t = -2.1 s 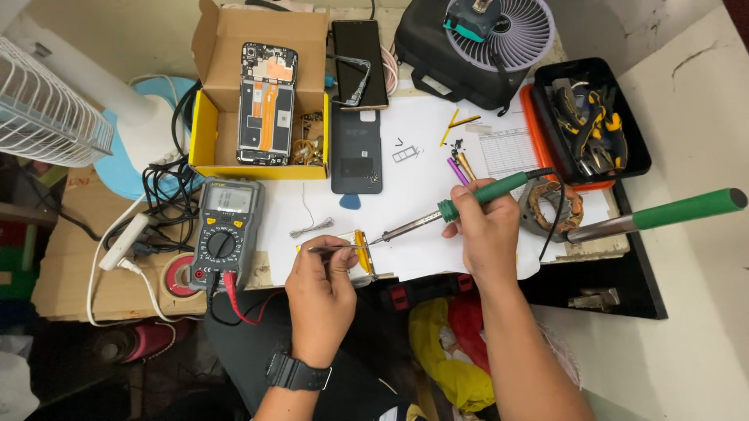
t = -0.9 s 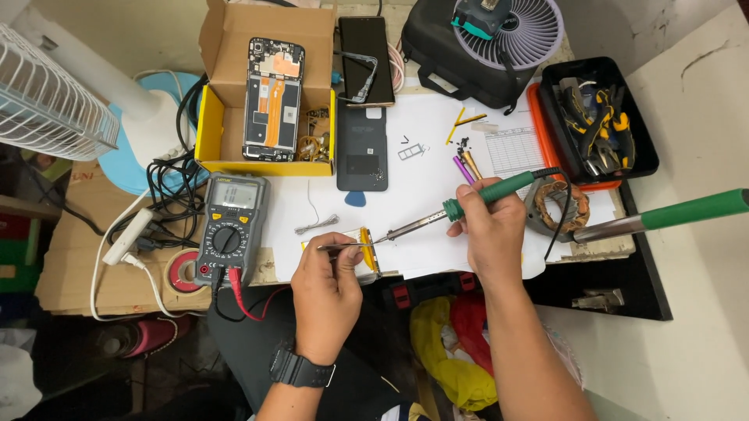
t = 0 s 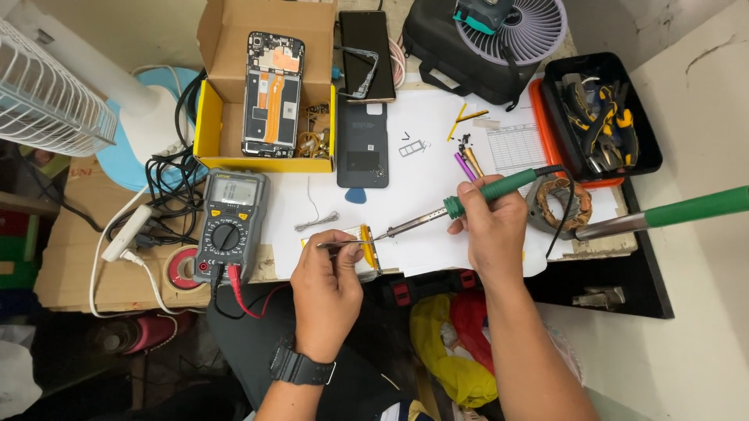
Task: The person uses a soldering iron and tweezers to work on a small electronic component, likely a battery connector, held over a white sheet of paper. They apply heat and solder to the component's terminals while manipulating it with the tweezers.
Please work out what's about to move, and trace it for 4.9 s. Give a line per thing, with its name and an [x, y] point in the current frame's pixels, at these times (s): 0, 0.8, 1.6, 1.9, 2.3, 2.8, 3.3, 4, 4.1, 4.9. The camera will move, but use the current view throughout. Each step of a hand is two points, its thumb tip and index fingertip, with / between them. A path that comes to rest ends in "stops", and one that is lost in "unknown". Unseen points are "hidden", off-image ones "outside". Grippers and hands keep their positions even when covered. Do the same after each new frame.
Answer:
green-handled soldering iron: [455, 206] [456, 207] [456, 208] [455, 208] [454, 209] [468, 229] [462, 233] [461, 234] [461, 234] [467, 230]
right hand: [464, 185]/[466, 195] [465, 188]/[468, 196] [465, 188]/[468, 195] [465, 188]/[467, 195] [464, 189]/[468, 194] [483, 210]/[481, 221] [476, 215]/[476, 223] [475, 218]/[476, 226] [476, 219]/[477, 226] [482, 213]/[482, 220]

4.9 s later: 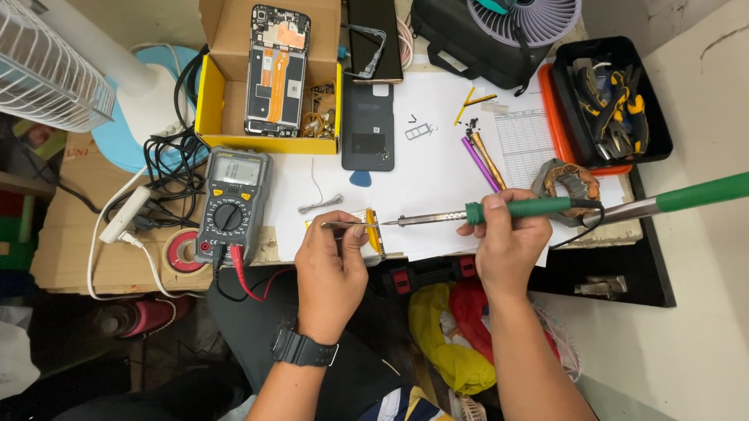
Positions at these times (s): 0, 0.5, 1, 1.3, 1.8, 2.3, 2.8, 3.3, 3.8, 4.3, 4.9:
green-handled soldering iron: [475, 213] [471, 213] [470, 213] [470, 214] [472, 213] [472, 209] [469, 209] [471, 206] [477, 192] [466, 191] [465, 191]
right hand: [491, 196]/[490, 203] [486, 193]/[486, 202] [484, 194]/[485, 202] [485, 194]/[485, 202] [489, 193]/[488, 202] [487, 190]/[487, 199] [485, 190]/[484, 199] [489, 186]/[486, 196] [491, 174]/[489, 179] [477, 172]/[477, 181] [475, 170]/[474, 178]

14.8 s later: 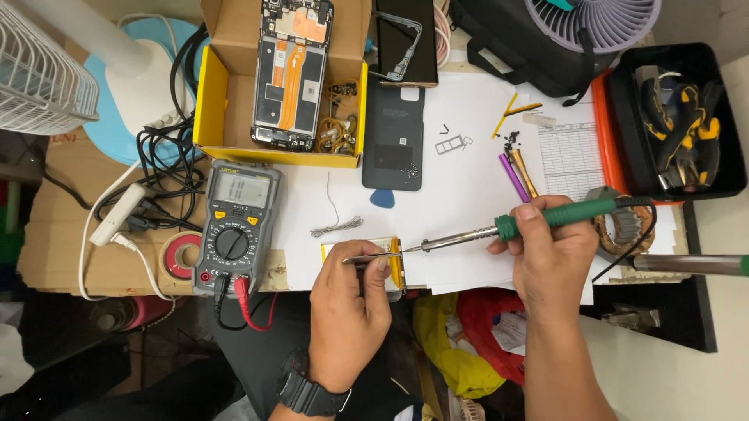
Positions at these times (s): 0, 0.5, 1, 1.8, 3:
green-handled soldering iron: [508, 227] [503, 226] [503, 223] [519, 224] outside
right hand: [525, 207]/[521, 214] [518, 206]/[517, 213] [517, 205]/[515, 210] [539, 202]/[535, 210] outside

